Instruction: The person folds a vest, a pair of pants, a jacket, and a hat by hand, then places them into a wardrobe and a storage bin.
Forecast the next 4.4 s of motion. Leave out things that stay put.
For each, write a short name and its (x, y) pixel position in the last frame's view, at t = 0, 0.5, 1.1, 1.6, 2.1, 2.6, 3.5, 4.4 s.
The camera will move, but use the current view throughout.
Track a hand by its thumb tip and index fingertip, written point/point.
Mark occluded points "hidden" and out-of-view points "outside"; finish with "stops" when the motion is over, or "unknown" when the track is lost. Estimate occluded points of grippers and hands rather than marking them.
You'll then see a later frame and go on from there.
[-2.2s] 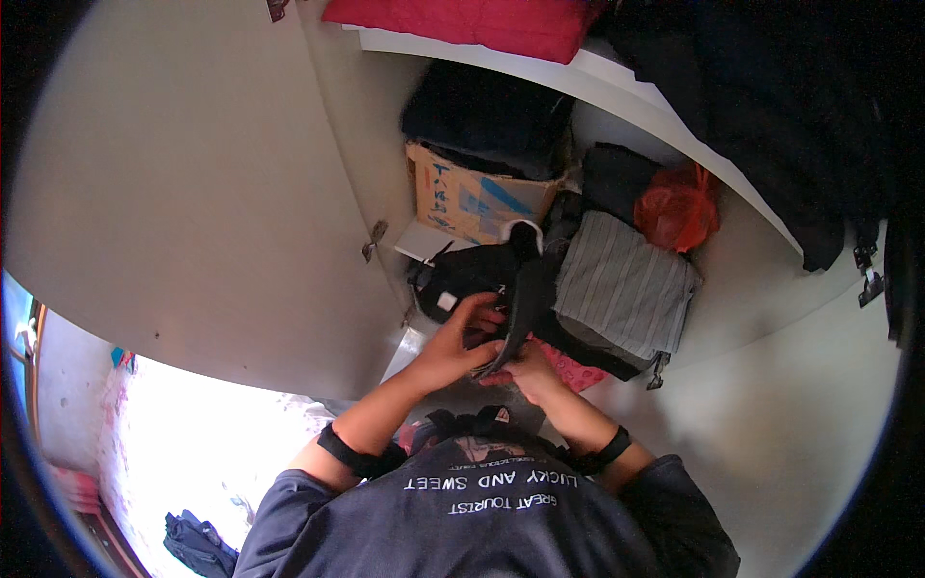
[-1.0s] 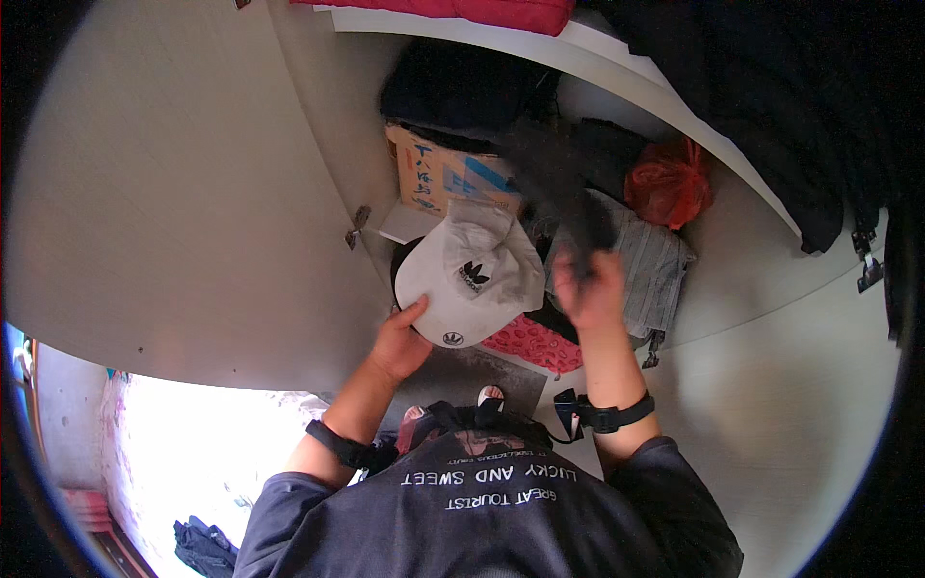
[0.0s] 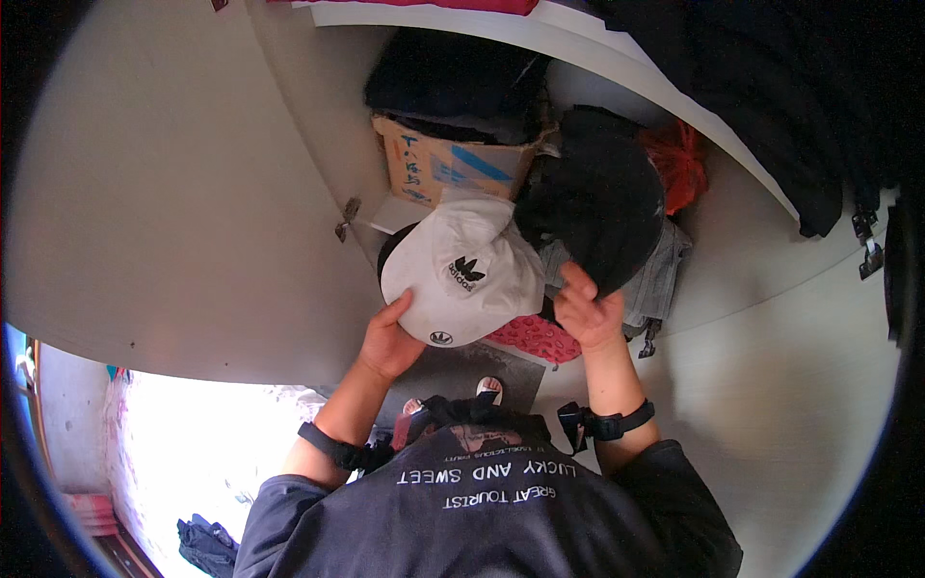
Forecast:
black baseball cap: (596, 199) (475, 270) (513, 240) (595, 160) (590, 160) (502, 92) (452, 59) (438, 59)
white Adidas cap: (462, 270) (419, 314) (487, 319) (556, 136) (506, 95) (437, 48) hidden hidden
left hand: (406, 291)/(431, 275) (416, 296)/(434, 277) (467, 292)/(476, 276) (444, 295)/(448, 283) (394, 311)/(397, 302) (356, 317)/(360, 308) (326, 347)/(329, 339) (318, 359)/(322, 350)
right hand: (602, 269)/(587, 275) (500, 310)/(512, 279) (543, 267)/(540, 240) (621, 176)/(627, 164) (619, 168)/(642, 157) (544, 91)/(558, 76) (484, 44)/(516, 28) (423, 92)/(427, 55)

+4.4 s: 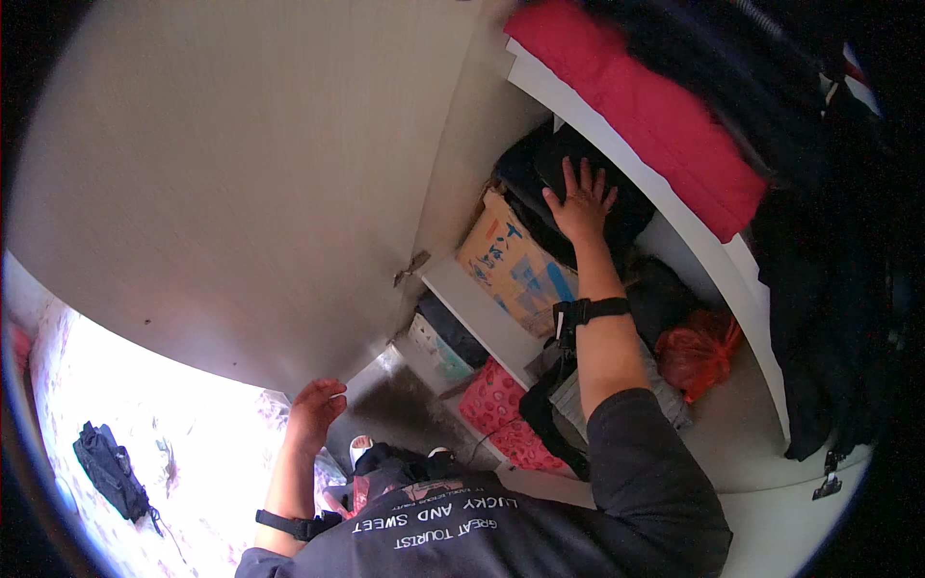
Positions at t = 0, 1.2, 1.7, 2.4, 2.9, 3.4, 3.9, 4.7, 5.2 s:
black baseball cap: (572, 163) (593, 190) stops
white wardrobe door: (224, 181) (265, 140) (323, 208) (350, 276) (280, 243) (242, 179) (252, 160) (263, 150) (263, 150)
white wardrobe door: (773, 527) (773, 527) outside outside outside (711, 570) (738, 541) stops
cardboard box of dark clothes: (520, 253) (520, 253) (520, 253) (520, 253) (520, 253) (520, 253) (520, 253) (524, 255) (527, 272)
left hand: (327, 389)/(332, 381) (167, 315)/(185, 289) (293, 425)/(295, 385) (369, 463)/(348, 422) (289, 434)/(276, 392) (213, 367)/(220, 334) (238, 348)/(201, 331) (235, 404)/(199, 398) (410, 361)/(410, 329)
right hand: (547, 190)/(568, 157) (492, 567)/(502, 556) outside outside outside outside (483, 560)/(489, 555) (546, 275)/(568, 260) (510, 306)/(528, 314)

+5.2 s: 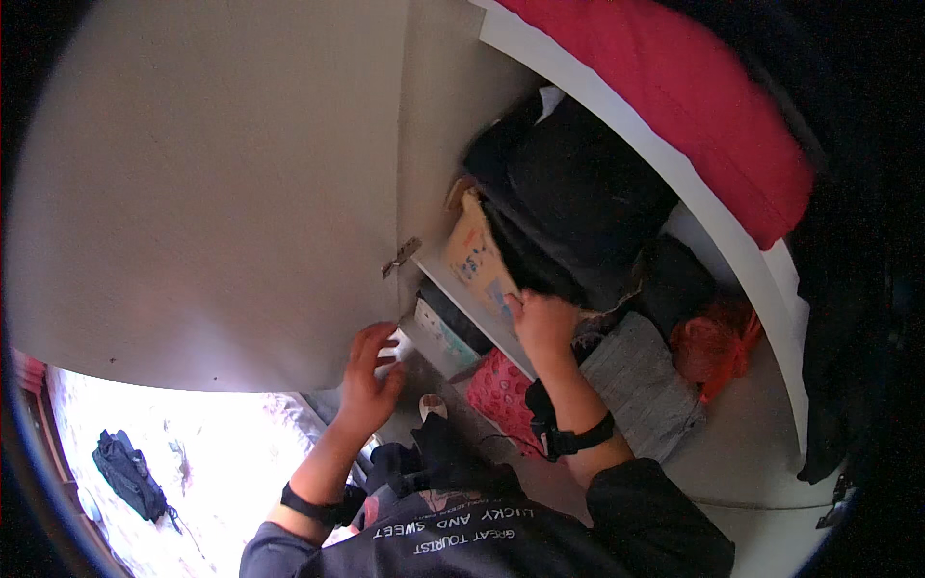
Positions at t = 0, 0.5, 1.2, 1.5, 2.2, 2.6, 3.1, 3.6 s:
black baseball cap: (581, 176) (581, 176) (509, 225) (469, 240) (614, 392) (675, 371) (652, 376) (678, 374)
white Adidas cap: (549, 101) (549, 101) (465, 146) (504, 192) (585, 306) (643, 322) (680, 333) (703, 332)
cardboard box of dark clothes: (528, 260) (492, 333) (487, 332) (488, 337) (457, 310) (511, 308) (491, 313) (489, 310)
left hand: (395, 366)/(393, 334) (446, 355)/(426, 324) (427, 347)/(419, 329) (416, 356)/(407, 337) (423, 367)/(414, 333) (436, 353)/(431, 327) (417, 369)/(416, 347) (399, 381)/(385, 356)
right hand: (507, 300)/(528, 308) (440, 392)/(453, 394) (551, 236)/(596, 216) (527, 264)/(568, 228) (669, 396)/(701, 358) (693, 393)/(719, 386) (676, 372)/(705, 357) (655, 263)/(656, 258)

